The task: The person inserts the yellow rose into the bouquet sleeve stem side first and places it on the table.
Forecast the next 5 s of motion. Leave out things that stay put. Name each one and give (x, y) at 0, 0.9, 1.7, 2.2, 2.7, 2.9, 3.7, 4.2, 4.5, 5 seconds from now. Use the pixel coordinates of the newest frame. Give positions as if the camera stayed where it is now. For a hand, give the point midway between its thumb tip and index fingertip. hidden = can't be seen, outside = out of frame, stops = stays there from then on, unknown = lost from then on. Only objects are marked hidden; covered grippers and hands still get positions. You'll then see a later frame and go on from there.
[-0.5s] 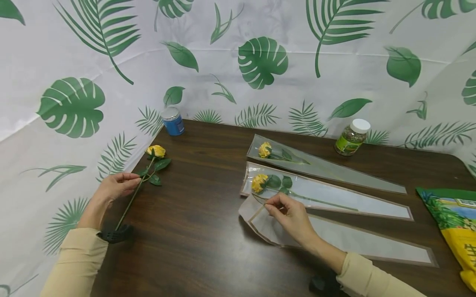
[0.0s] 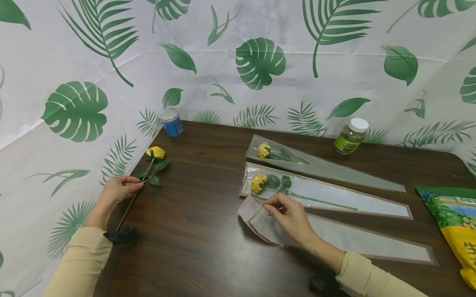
yellow rose with leafy stem: (144, 179) (149, 179) (191, 155) (206, 169) (213, 177) (212, 179) (220, 186) (224, 188) (230, 194) (237, 199)
clear bouquet sleeve with pinkish-brown border: (335, 236) (336, 235) (335, 235) (332, 234) (333, 234) (332, 234) (323, 233) stops
left hand: (145, 184) (153, 182) (199, 160) (215, 173) (223, 178) (223, 178) (229, 184) (224, 182) (226, 186) (235, 198)
right hand: (267, 205) (267, 205) (265, 206) (263, 206) (262, 204) (261, 202) (261, 197) stops

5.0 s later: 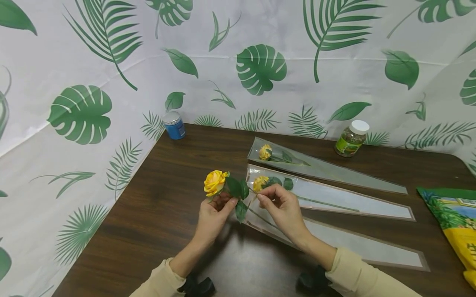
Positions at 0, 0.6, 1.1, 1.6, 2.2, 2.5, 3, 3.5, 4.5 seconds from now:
yellow rose with leafy stem: (239, 200) (243, 202) (241, 201) (251, 205) (263, 216) (265, 218) (257, 216) (278, 221) (281, 230)
clear bouquet sleeve with pinkish-brown border: (327, 236) (326, 233) (326, 234) (330, 237) (333, 239) (334, 240) (330, 232) (338, 240) (337, 239)
left hand: (237, 199) (233, 193) (221, 186) (227, 185) (244, 199) (248, 205) (256, 216) (254, 216) (251, 229)
right hand: (261, 196) (260, 197) (261, 196) (262, 197) (261, 196) (258, 198) (250, 203) (280, 208) (308, 232)

